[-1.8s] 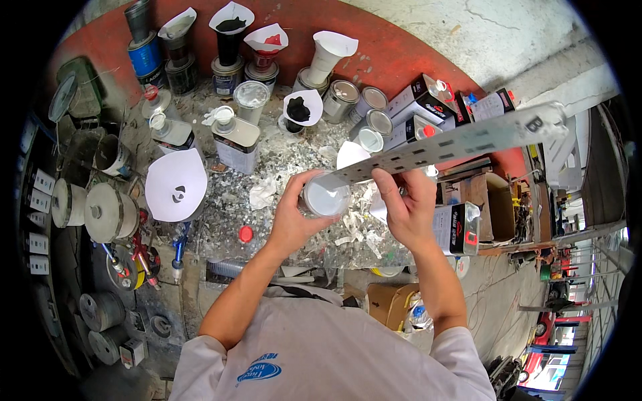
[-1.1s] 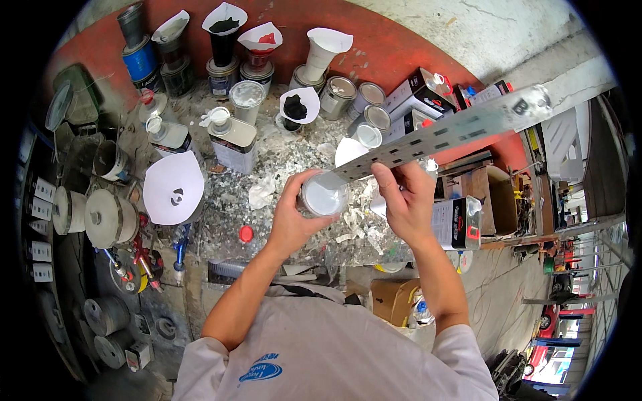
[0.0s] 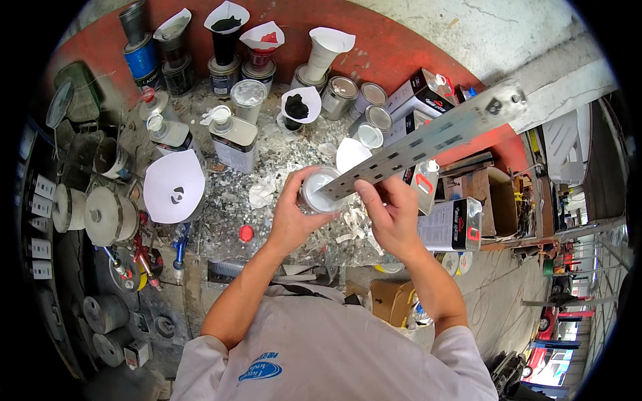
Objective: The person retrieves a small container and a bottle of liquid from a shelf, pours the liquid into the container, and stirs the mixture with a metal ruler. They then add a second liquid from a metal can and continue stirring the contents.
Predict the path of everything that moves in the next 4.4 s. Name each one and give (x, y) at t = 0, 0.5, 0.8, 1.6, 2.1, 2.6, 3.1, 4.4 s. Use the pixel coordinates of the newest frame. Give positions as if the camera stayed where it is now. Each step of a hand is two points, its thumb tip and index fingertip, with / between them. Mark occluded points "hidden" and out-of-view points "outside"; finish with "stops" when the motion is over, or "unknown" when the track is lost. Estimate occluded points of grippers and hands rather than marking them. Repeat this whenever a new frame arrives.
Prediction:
clear plastic mixing cup: (322, 191) (323, 191) (328, 196) (324, 193) (341, 215) (338, 221) (330, 220) (347, 222)
slotted metal ruler: (421, 144) (420, 144) (438, 139) (455, 159) (402, 123) (343, 108) (325, 110) (364, 125)
open rectangular metal can with red handle: (451, 225) (451, 225) (451, 225) (451, 225) (451, 225) (451, 225) (496, 223) (433, 243)
left hand: (335, 215)/(317, 170) (336, 215)/(320, 170) (338, 218)/(322, 175) (337, 216)/(321, 171) (344, 239)/(341, 192) (346, 246)/(336, 196) (340, 246)/(324, 196) (356, 242)/(340, 202)
right hand: (358, 186)/(360, 181) (360, 184)/(364, 180) (375, 172)/(378, 167) (408, 171)/(405, 167) (365, 192)/(369, 184) (447, 252)/(472, 265) (444, 233)/(471, 245) (412, 293)/(455, 242)

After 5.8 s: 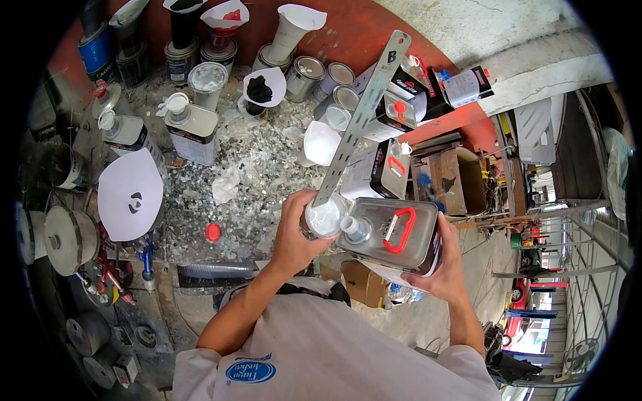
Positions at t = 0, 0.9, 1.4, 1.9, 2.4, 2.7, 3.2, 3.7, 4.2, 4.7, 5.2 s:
clear plastic mixing cup: (325, 217) (325, 215) (325, 215) (326, 216) (307, 212) (295, 213) (299, 216) (317, 228) (314, 233) (307, 212) (306, 206)
slotted metal ruler: (362, 118) (364, 118) (362, 117) (360, 120) (294, 93) (270, 96) (272, 92) (335, 113) (431, 142) (423, 174) (443, 160)
open rectangular metal can with red handle: (391, 239) (391, 237) (391, 236) (389, 240) (412, 251) (430, 225) (421, 208) (439, 206) stops
left hand: (333, 234)/(317, 194) (333, 235)/(316, 193) (334, 235)/(317, 193) (335, 236)/(319, 194) (317, 234)/(295, 186) (308, 236)/(283, 188) (314, 239)/(286, 189) (323, 255)/(312, 206) (319, 260)/(313, 208) (320, 240)/(305, 186) (318, 229)/(301, 179)
right hand: (407, 276)/(438, 212) (407, 276)/(437, 209) (408, 275)/(437, 209) (405, 277)/(436, 215) (413, 269)/(450, 244) (429, 230)/(459, 235) (418, 217)/(443, 227) (400, 192)/(401, 166) (373, 203)/(373, 188) (365, 213)/(361, 199) (378, 186)/(376, 167)

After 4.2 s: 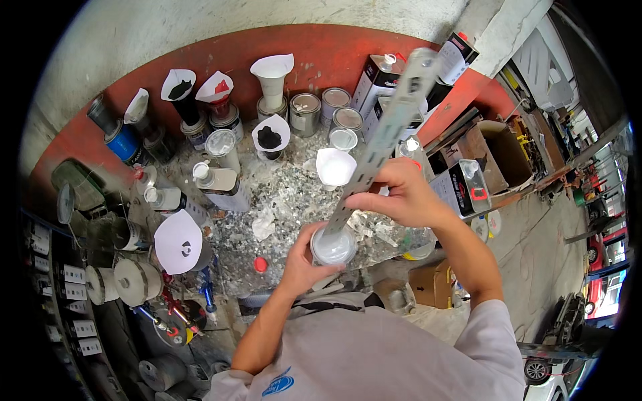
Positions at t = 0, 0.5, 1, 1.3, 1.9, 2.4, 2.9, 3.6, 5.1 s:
clear plastic mixing cup: (333, 246) (321, 229) (320, 225) (314, 217) stops
slotted metal ruler: (387, 135) (393, 167) (401, 148) (390, 159) (379, 148) (378, 132) (384, 130) (389, 132) (382, 138)
left hand: (342, 269)/(328, 224) (337, 251)/(315, 208) (335, 242)/(310, 203) (332, 236)/(304, 198) stops
right hand: (350, 208)/(348, 195) (347, 218)/(344, 207) (348, 192)/(341, 177) (340, 203)/(335, 189) (333, 195)/(324, 179) (333, 186)/(323, 166) (332, 179)/(323, 155) (339, 175)/(329, 150) (338, 183)/(325, 159)

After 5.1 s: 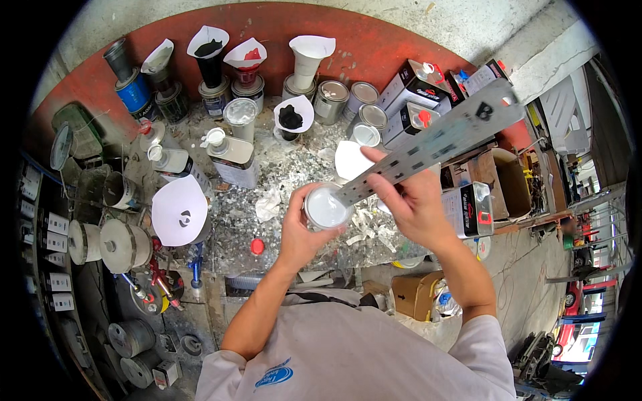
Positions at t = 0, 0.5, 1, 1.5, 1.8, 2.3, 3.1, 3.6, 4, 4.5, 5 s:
clear plastic mixing cup: (327, 208) (328, 209) (329, 208) (326, 205) (331, 211) (323, 205) (330, 211) (334, 214) (325, 210) (242, 199) (156, 195)
slotted metal ruler: (427, 146) (441, 145) (444, 156) (418, 162) (433, 144) (421, 185) (424, 164) (436, 158) (443, 156) (306, 72) (178, 89)
left hand: (345, 230)/(320, 185) (344, 232)/(320, 186) (343, 229)/(320, 187) (344, 228)/(320, 185) (343, 233)/(325, 189) (341, 224)/(316, 187) (342, 237)/(328, 189) (342, 243)/(333, 190) (336, 236)/(319, 187) (262, 230)/(234, 172) (174, 222)/(153, 169)
right hand: (374, 181)/(366, 154) (384, 172)/(381, 140) (375, 182)/(371, 148) (358, 198)/(349, 172) (373, 179)/(365, 157) (369, 196)/(364, 176) (367, 205)/(359, 192) (373, 198)/(364, 183) (377, 187)/(368, 171) (246, 146)/(238, 121) (150, 128)/(155, 107)

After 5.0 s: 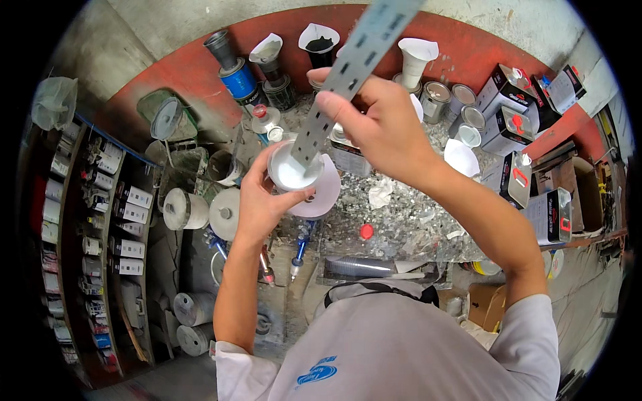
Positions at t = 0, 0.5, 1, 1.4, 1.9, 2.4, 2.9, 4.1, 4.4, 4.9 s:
clear plastic mixing cup: (294, 167) (286, 174) (282, 172) (288, 179) (301, 184) (372, 184) (434, 197) (449, 210) (451, 210) (455, 210)
slotted metal ruler: (350, 72) (380, 78) (336, 78) (322, 75) (318, 81) (318, 79) (399, 109) (447, 128) (457, 131) (467, 133)
open rectangular metal can with red handle: (549, 217) (549, 217) (549, 217) (549, 217) (549, 217) (549, 217) (542, 223) (513, 228) (507, 222) (506, 219)
left hand: (312, 193)/(291, 144) (293, 196)/(281, 153) (295, 195)/(276, 150) (299, 200)/(280, 156) (315, 209)/(294, 158) (384, 208)/(358, 158) (446, 219)/(425, 180) (454, 228)/(440, 192) (458, 228)/(446, 194) (460, 228)/(448, 193)
right hand: (325, 99)/(319, 84) (359, 89)/(350, 75) (299, 131)/(286, 111) (293, 118)/(281, 100) (300, 107)/(296, 100) (471, 186)/(489, 166) (541, 234)/(563, 246) (519, 262)/(550, 205) (517, 258)/(541, 193) (519, 254)/(537, 185)

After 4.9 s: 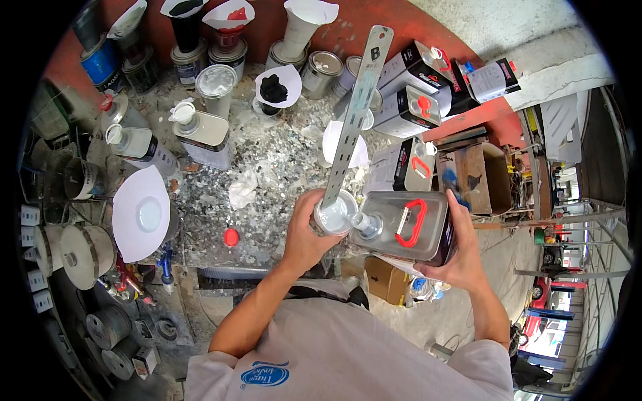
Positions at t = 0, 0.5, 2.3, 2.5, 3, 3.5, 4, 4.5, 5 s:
clear plastic mixing cup: (335, 212) (337, 212) (349, 219) (344, 218) (295, 217) (318, 230) (324, 234) (317, 238) (308, 211)
slotted metal ruler: (356, 117) (356, 115) (363, 124) (346, 119) (248, 105) (297, 116) (349, 114) (464, 164) (449, 199)
open rectangular metal can with red handle: (403, 231) hidden (420, 240) (426, 242) (456, 229) (445, 203) (503, 242) stops
left hand: (342, 233)/(326, 191) (342, 233)/(326, 190) (354, 240)/(344, 199) (351, 240)/(337, 198) (311, 240)/(287, 193) (328, 255)/(306, 207) (329, 264)/(320, 209) (322, 269)/(317, 211) (320, 243)/(304, 185)

